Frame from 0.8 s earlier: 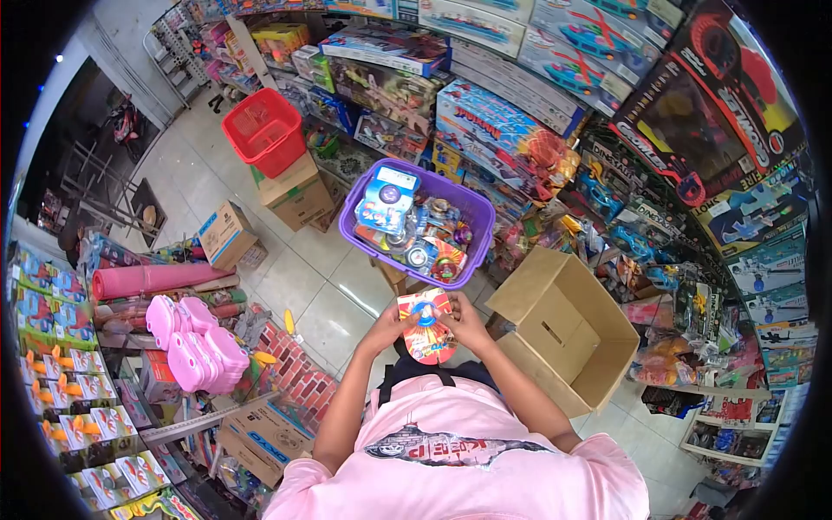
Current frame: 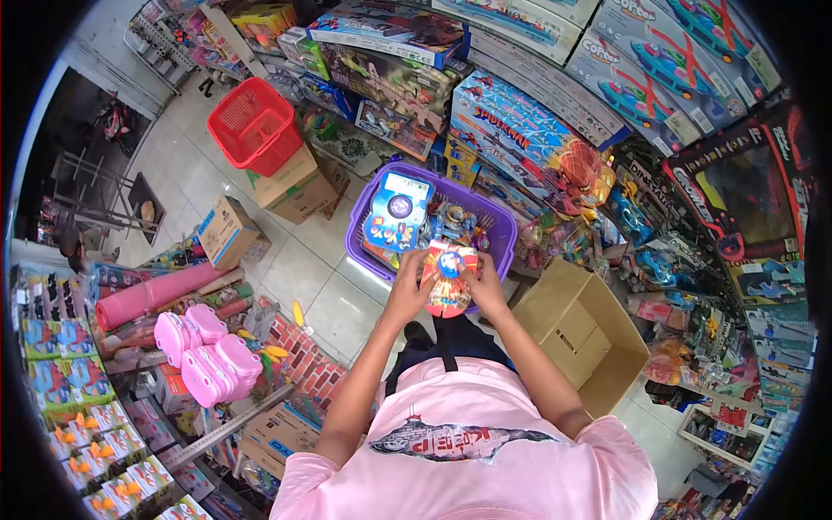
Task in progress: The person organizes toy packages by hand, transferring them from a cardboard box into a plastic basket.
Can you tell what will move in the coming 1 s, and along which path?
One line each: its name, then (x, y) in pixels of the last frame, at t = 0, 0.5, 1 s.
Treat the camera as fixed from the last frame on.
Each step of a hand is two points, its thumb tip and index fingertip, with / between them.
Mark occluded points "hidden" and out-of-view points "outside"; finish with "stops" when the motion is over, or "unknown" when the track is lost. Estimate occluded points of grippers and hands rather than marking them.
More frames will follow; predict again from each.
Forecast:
orange-red yo-yo toy package: (449, 278) (459, 227) (454, 227)
left hand: (437, 274)/(429, 253) (447, 238)/(447, 225) (368, 212)/(357, 212)
right hand: (458, 266)/(471, 253) (468, 244)/(471, 229) (501, 242)/(512, 241)

